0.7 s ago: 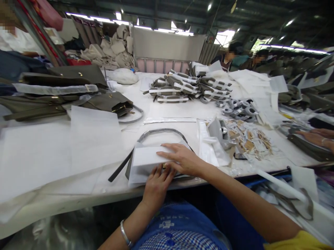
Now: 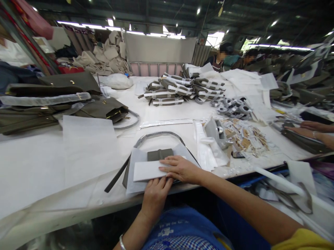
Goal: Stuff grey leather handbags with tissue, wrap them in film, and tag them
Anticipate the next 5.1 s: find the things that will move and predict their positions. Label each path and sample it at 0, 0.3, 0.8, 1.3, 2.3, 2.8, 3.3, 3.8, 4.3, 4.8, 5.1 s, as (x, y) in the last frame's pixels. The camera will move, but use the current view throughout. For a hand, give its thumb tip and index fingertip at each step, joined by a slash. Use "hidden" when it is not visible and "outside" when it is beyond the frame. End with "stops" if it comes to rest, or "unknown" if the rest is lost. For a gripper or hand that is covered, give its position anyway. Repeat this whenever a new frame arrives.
left hand: (166, 184)/(173, 176) (166, 185)/(171, 177) (165, 180)/(171, 166) (165, 181)/(173, 169) (162, 174)/(165, 161) stops
right hand: (168, 176)/(160, 169) (168, 174)/(159, 170) (168, 174)/(160, 171) (199, 186)/(197, 188) (218, 142)/(211, 136) (209, 153)/(202, 149) (208, 156)/(208, 144) (209, 181)/(204, 178) (210, 152)/(209, 144) (219, 135)/(215, 131) (209, 151)/(204, 147)

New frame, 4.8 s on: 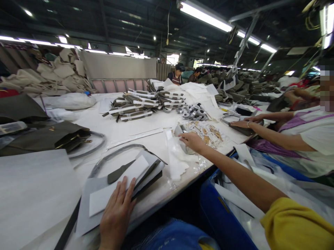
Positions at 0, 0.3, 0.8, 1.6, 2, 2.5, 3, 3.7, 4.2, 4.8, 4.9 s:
clear plastic film strip: (173, 154) (173, 154) (173, 154) (174, 160) (175, 160) (175, 160) (174, 161) (173, 161) (173, 161) (173, 158) (173, 158)
right hand: (182, 139)/(179, 136) (178, 155)/(174, 153) (182, 161)/(182, 158) (181, 151)/(176, 150) (186, 190)/(178, 194) (177, 152)/(181, 144) (178, 166)/(174, 161) (176, 154)/(175, 145) (182, 158)/(182, 150) (175, 173)/(169, 164) (175, 172)/(170, 166)

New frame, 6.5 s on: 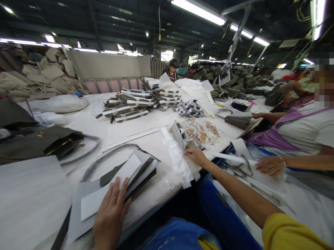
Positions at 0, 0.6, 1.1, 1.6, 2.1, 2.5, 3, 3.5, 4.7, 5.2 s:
grey handbag with white foam padding: (115, 186) (115, 186) (115, 185) (114, 186) (110, 184) (108, 183) (112, 180) (126, 177) (128, 184) (127, 183)
clear plastic film strip: (177, 158) (178, 157) (177, 159) (160, 184) (156, 188) (170, 175) (168, 190) (160, 193) stops
left hand: (128, 197)/(126, 181) (128, 196)/(126, 180) (127, 196)/(126, 180) (128, 195)/(126, 180) (122, 193)/(119, 177) (119, 190)/(113, 175) (122, 186)/(116, 171) (134, 187)/(136, 170) (140, 197)/(144, 181) (140, 196)/(143, 181)
right hand: (184, 153)/(183, 154) (185, 156)/(184, 156) (178, 157)/(176, 158) (164, 181)/(161, 172) (155, 177)/(152, 172) (147, 158)/(147, 159) (143, 180)/(142, 166) (160, 170)/(157, 163) (139, 154)/(140, 153) (136, 157)/(138, 154)

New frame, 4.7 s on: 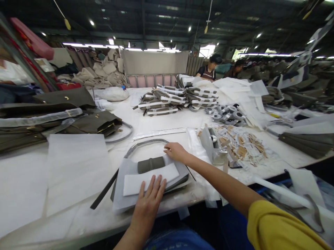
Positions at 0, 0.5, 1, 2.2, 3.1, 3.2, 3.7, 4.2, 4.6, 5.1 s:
left hand: (160, 194)/(167, 180) (160, 193)/(166, 180) (155, 191)/(169, 178) (158, 192)/(172, 178) (170, 192)/(175, 179) stops
right hand: (164, 151)/(165, 150) (161, 153)/(163, 151) (164, 149)/(163, 150) (177, 187)/(171, 180) (186, 201)/(180, 195) (184, 199)/(179, 195) (182, 196)/(179, 193) (182, 199)/(177, 197) (183, 194)/(177, 193) (185, 203)/(177, 205)

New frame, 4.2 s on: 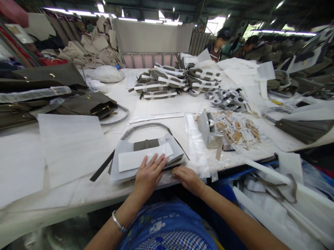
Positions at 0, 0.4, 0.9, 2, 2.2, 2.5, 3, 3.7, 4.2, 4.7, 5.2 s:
clear plastic film strip: (173, 175) (173, 175) (172, 176) (166, 153) (166, 152) stops
piece of clear tape: hidden hidden hidden hidden hidden hidden hidden (214, 124) (218, 136) (222, 151) (226, 154)
right hand: (175, 176)/(170, 175) (176, 172)/(170, 171) (177, 180)/(170, 181) (171, 159)/(169, 161) (169, 158)/(170, 159) (169, 159)/(170, 159) (170, 158)/(169, 155) (212, 125)/(212, 125) unknown

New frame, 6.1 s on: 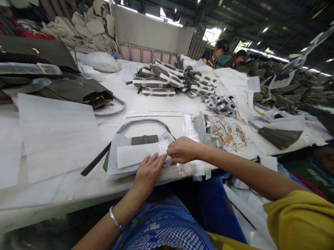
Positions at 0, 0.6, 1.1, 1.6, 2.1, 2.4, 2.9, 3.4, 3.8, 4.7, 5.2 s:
clear plastic film strip: (163, 148) (163, 149) (162, 151) (164, 155) (165, 156) (166, 151) (165, 150) (167, 149) (167, 148) (168, 150) (161, 133)
piece of clear tape: (168, 156) (165, 154) (164, 155) (164, 154) (162, 151) (164, 151) (163, 151) hidden hidden hidden hidden
left hand: (160, 167)/(166, 156) (168, 167)/(166, 157) (170, 167)/(166, 156) (165, 164)/(165, 156) (165, 163)/(165, 155) (165, 162)/(165, 156) (165, 164)/(167, 156) (163, 165)/(168, 157) (163, 166)/(166, 157) (134, 170)/(146, 158) (135, 167)/(136, 152)
right hand: (170, 163)/(173, 157) (167, 161)/(169, 155) (167, 161)/(168, 155) (168, 152)/(167, 153) (166, 152)/(162, 149) (165, 150)/(162, 141) (161, 149)/(155, 133) (164, 143)/(160, 139) (170, 164)/(164, 153) (166, 177)/(162, 172) (154, 172)/(155, 166)

